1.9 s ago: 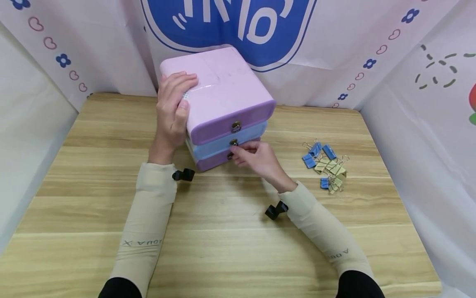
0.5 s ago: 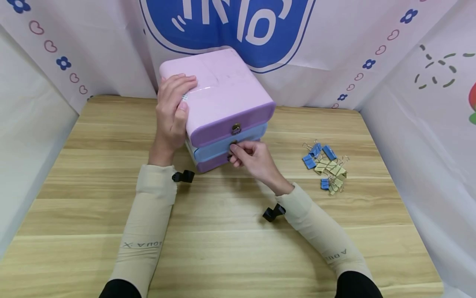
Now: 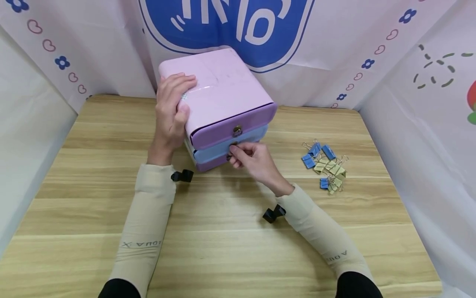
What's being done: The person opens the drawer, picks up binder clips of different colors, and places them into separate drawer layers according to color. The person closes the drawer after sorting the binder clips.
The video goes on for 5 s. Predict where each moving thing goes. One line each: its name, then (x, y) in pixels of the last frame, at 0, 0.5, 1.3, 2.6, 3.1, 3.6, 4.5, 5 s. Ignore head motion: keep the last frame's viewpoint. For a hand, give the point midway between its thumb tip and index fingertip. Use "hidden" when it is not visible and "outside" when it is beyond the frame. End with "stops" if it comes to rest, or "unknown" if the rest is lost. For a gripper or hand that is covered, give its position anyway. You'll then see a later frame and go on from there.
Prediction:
light blue plastic drawer: (228, 144) (226, 145) (231, 145) (236, 156) stops
left hand: (184, 95) (190, 108) (189, 104) (183, 95) unknown
right hand: (224, 152) (222, 151) (226, 157) (237, 179) (240, 185) (244, 190) (301, 159) (309, 155)

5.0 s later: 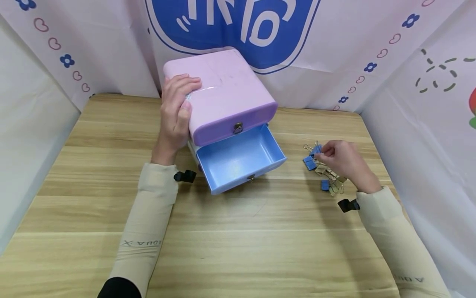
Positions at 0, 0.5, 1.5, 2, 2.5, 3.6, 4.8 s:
blue binder clip: (309, 163) (310, 163) (308, 158) (310, 145) (298, 140) (263, 151) (256, 159)
right hand: (311, 157) (308, 160) (303, 156) (307, 143) (296, 138) (257, 146) (262, 147)

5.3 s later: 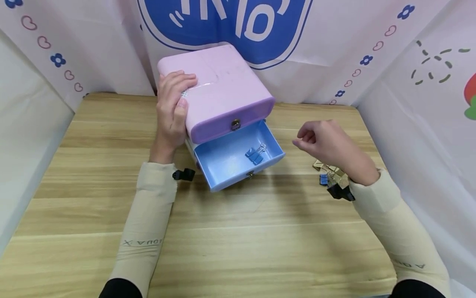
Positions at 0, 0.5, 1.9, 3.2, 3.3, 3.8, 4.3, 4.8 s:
small blue binder clip: (324, 180) (324, 180) (328, 183) (322, 181) (320, 179) (314, 167) (306, 150) (291, 141)
right hand: (290, 143) (311, 162) (326, 185) (320, 187) (318, 186) (311, 172) (303, 155) (290, 147)

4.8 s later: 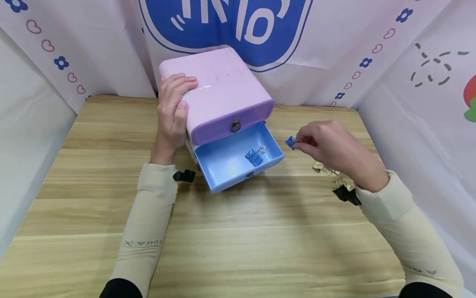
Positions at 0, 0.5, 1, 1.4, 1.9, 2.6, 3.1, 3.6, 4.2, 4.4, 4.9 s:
small blue binder clip: (291, 142) (269, 141) (248, 150) (240, 160) (239, 165) stops
right hand: (289, 148) (267, 145) (246, 152) (237, 160) (235, 160) (274, 141) (296, 141) (313, 141) (321, 146) (321, 148) (319, 150)

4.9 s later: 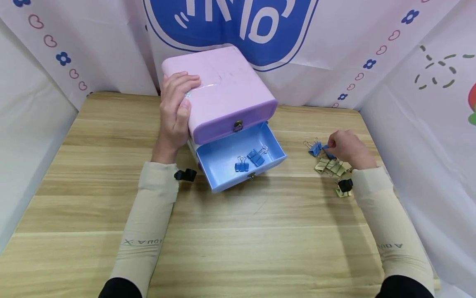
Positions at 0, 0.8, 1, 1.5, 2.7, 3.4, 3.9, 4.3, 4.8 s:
wide blue binder clip: (329, 152) (332, 149) (331, 147) (324, 147) (302, 143) (274, 143) (250, 148) (231, 154) (223, 162)
right hand: (321, 151) (329, 144) (328, 142) (321, 142) (298, 138) (272, 136) (246, 144) (231, 151) (224, 155)

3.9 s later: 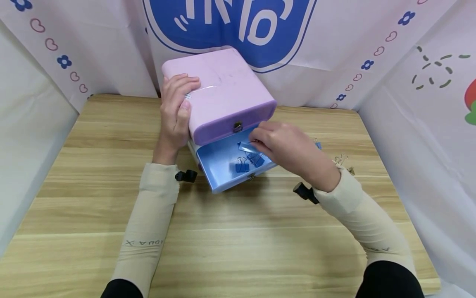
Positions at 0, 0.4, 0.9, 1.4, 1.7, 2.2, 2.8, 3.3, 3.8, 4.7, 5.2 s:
wide blue binder clip: (249, 148) (231, 155) (223, 163) stops
right hand: (246, 145) (231, 151) (224, 156) (214, 166) (220, 163) (246, 148) (286, 135) (305, 133) (310, 133) (305, 143) (305, 145)

